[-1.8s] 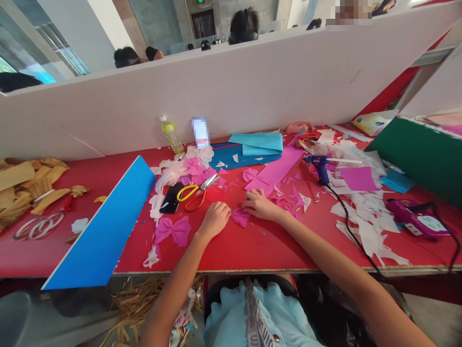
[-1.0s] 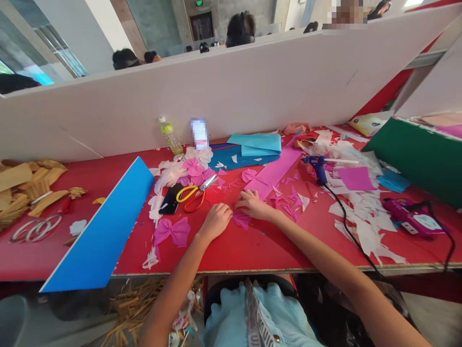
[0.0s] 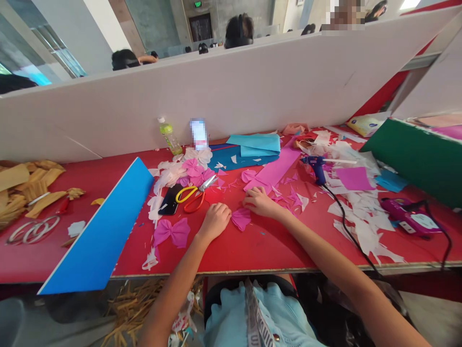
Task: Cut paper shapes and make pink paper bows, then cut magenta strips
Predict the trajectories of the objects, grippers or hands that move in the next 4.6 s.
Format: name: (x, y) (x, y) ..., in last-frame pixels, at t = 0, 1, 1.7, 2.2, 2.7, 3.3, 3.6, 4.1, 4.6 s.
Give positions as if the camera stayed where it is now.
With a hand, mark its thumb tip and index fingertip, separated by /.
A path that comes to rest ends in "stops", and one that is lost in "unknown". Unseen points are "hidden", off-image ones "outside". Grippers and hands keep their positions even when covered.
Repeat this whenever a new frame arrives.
small pink pleated paper bow: (241, 219) (230, 197) (230, 198) (227, 192) (231, 194) (232, 196) (229, 194) (227, 197) (227, 198)
left hand: (230, 214)/(230, 216) (222, 207)/(222, 209) (222, 208)/(223, 210) (219, 204)/(220, 204) stops
right hand: (245, 204)/(244, 206) (259, 186)/(254, 187) (282, 173)/(277, 172) (261, 178)/(255, 183) (243, 192)/(228, 207) (245, 193)/(227, 207) (242, 194)/(228, 208) (239, 202)/(226, 204) (238, 204)/(229, 203)

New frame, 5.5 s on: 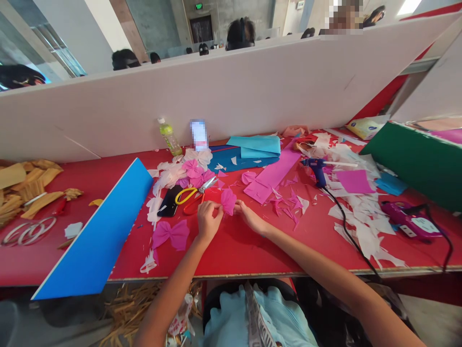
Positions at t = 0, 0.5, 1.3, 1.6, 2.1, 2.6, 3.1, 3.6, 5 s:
small pink pleated paper bow: (228, 201) (230, 202) (231, 202) (232, 202) (232, 202) (234, 206) (236, 208) (234, 205) (226, 206)
left hand: (221, 206)/(221, 210) (221, 206)/(222, 210) (223, 208)/(223, 209) (224, 208)/(223, 208) (224, 208)/(223, 209) (227, 211)/(225, 213) (229, 213)/(227, 216) (228, 212)/(227, 212) (227, 208)/(225, 206)

